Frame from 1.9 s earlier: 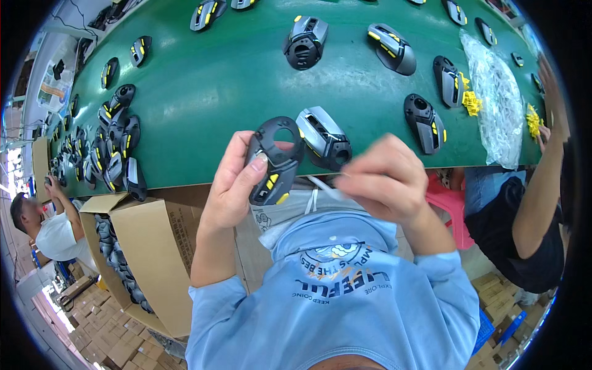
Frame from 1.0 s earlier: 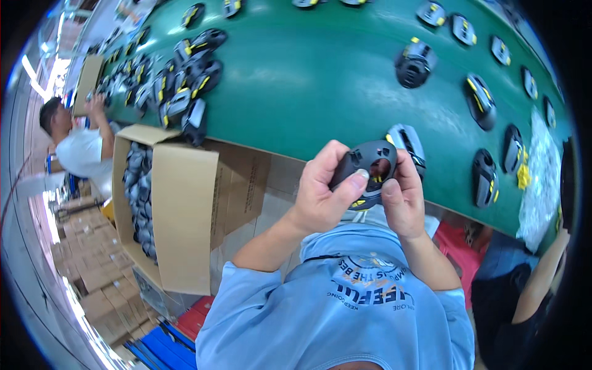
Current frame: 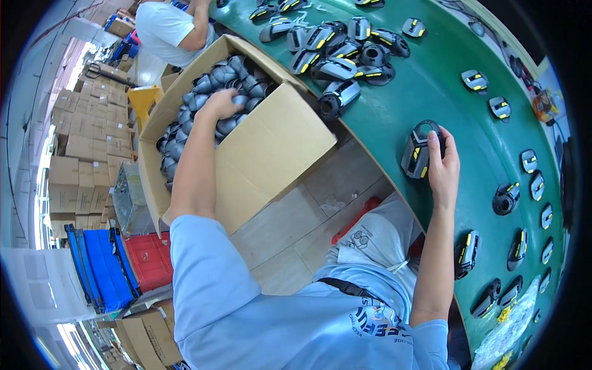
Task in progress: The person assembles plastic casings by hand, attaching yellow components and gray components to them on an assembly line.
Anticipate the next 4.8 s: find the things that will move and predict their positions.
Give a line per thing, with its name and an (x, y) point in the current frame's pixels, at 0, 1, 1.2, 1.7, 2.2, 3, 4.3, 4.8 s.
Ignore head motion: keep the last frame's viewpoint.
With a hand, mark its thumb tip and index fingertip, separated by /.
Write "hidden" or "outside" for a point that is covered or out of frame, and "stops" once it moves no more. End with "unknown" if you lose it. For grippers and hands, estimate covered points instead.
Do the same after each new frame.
black mouse casing with yellow buttons: (422, 150) (435, 155) (413, 145) (424, 169) (446, 218) (454, 231) (472, 233) (473, 256)
rounded gray mouse cover: (238, 100) (455, 240) (471, 251) (466, 228) (454, 213) (459, 225) (474, 236) (479, 244)
left hand: (242, 100)/(235, 91) (428, 188)/(426, 163) (415, 149)/(400, 116) (414, 179)/(424, 143) (433, 235)/(457, 187) (435, 246)/(464, 195) (456, 248)/(460, 221) (457, 256)/(461, 242)
right hand: (431, 135)/(433, 129) (460, 248)/(470, 220) (470, 267)/(483, 238) (465, 243)/(483, 207) (461, 225)/(467, 218) (445, 247)/(471, 225) (473, 250)/(484, 225) (508, 232)/(478, 238)

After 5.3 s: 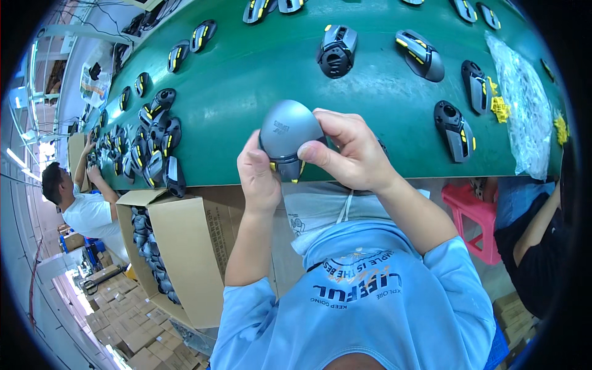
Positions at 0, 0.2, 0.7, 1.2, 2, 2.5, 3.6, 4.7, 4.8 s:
black mouse casing with yellow buttons: (289, 148) (280, 144) (278, 156) (265, 159) (293, 138) (279, 124) (188, 36) (229, 19) (229, 19)
rounded gray mouse cover: (290, 129) (280, 136) (271, 168) (260, 169) (310, 129) (298, 121) hidden hidden hidden
left hand: (244, 151)/(268, 119) (263, 154)/(265, 113) (277, 180)/(260, 123) (279, 185)/(258, 135) (305, 151)/(286, 114) (291, 142)/(257, 110) (200, 33)/(182, 32) (199, 119)/(221, 107) (204, 118)/(223, 104)
right hand: (301, 148)/(295, 141) (290, 163)/(291, 148) (296, 180)/(289, 165) (286, 181)/(280, 165) (313, 146)/(309, 101) (292, 153)/(305, 114) (424, 159)/(422, 140) (521, 88)/(523, 86) (525, 90)/(527, 87)

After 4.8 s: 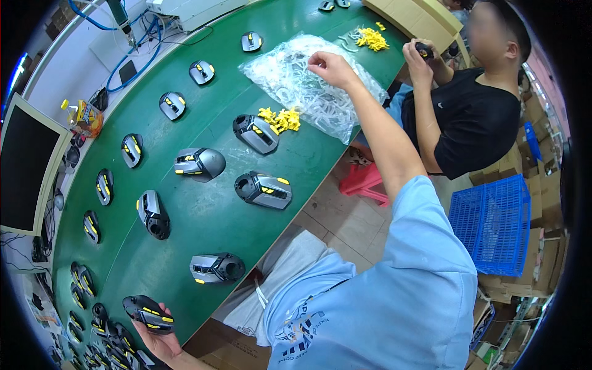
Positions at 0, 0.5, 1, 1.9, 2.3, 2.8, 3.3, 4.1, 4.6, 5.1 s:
black mouse casing with yellow buttons: (149, 314) (195, 292) (205, 289) (197, 297) (198, 322) (171, 314) (166, 332) stops
small translucent curved strip: (308, 67) (226, 217) (181, 296) (197, 306) hidden hidden hidden hidden hidden hidden
rounded gray mouse cover: hidden hidden hidden hidden hidden outside outside outside (176, 348) (183, 304)
left hand: (132, 320)/(135, 302) (167, 294)/(174, 276) (183, 297)/(186, 280) (180, 307)/(180, 297) (190, 338)/(187, 330) outside outside outside (175, 359)/(162, 353) (180, 321)/(154, 331)
right hand: (307, 66)/(308, 61) (225, 195)/(207, 201) (196, 291)/(184, 293) (203, 301)/(182, 293) (199, 327)/(184, 307) (154, 313)/(147, 303) outside outside outside/(224, 368) (188, 302)/(172, 289)

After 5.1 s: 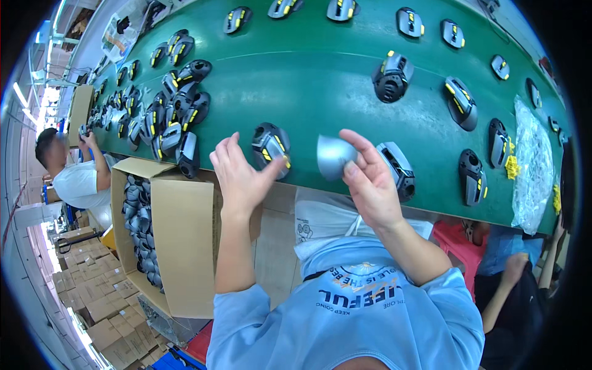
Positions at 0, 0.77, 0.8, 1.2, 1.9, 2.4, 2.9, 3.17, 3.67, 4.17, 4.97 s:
black mouse casing with yellow buttons: (271, 150) (311, 164) (312, 163) (312, 178) (310, 181) hidden hidden hidden hidden (304, 143) (327, 150)
rounded gray mouse cover: (334, 156) (319, 153) (318, 153) (319, 170) (304, 164) hidden hidden hidden hidden (294, 120) (324, 142)
left hand: (279, 158)/(238, 136) (325, 166)/(301, 135) (322, 164)/(300, 136) (304, 176)/(310, 159) (283, 169)/(302, 149) (269, 156)/(281, 140) (309, 189)/(303, 160) (326, 198)/(319, 156) (342, 185)/(341, 154) (285, 161)/(263, 132) (323, 165)/(303, 117)
right hand: (347, 162)/(339, 134) (337, 163)/(334, 166) (334, 167)/(332, 168) (326, 197)/(323, 158) (321, 192)/(318, 159) (309, 191)/(311, 156) (312, 193)/(315, 159) (313, 165)/(322, 159) (343, 136)/(350, 145) (334, 131)/(321, 106) (348, 159)/(334, 151)

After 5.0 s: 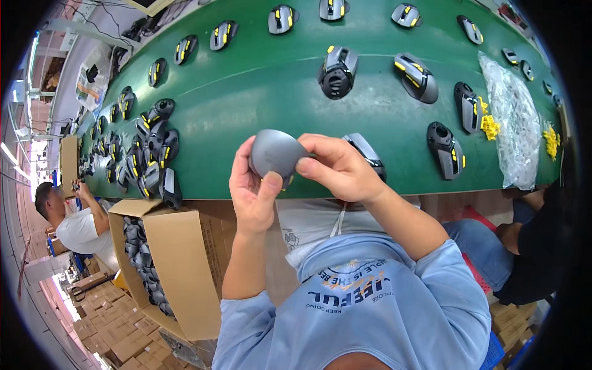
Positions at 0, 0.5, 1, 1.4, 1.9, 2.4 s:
black mouse casing with yellow buttons: (276, 161) (286, 152) (223, 99) (226, 83) hidden hidden
rounded gray mouse cover: (277, 153) (298, 152) (236, 94) (232, 73) hidden hidden
left hand: (276, 175)/(257, 133) (298, 168)/(267, 124) (238, 109)/(208, 92) (224, 79)/(215, 81) (246, 18)/(218, 18) outside
right hand: (301, 165)/(288, 159) (311, 171)/(305, 133) (234, 124)/(243, 85) (260, 104)/(259, 50) (459, 183)/(460, 163) (405, 204)/(408, 200)

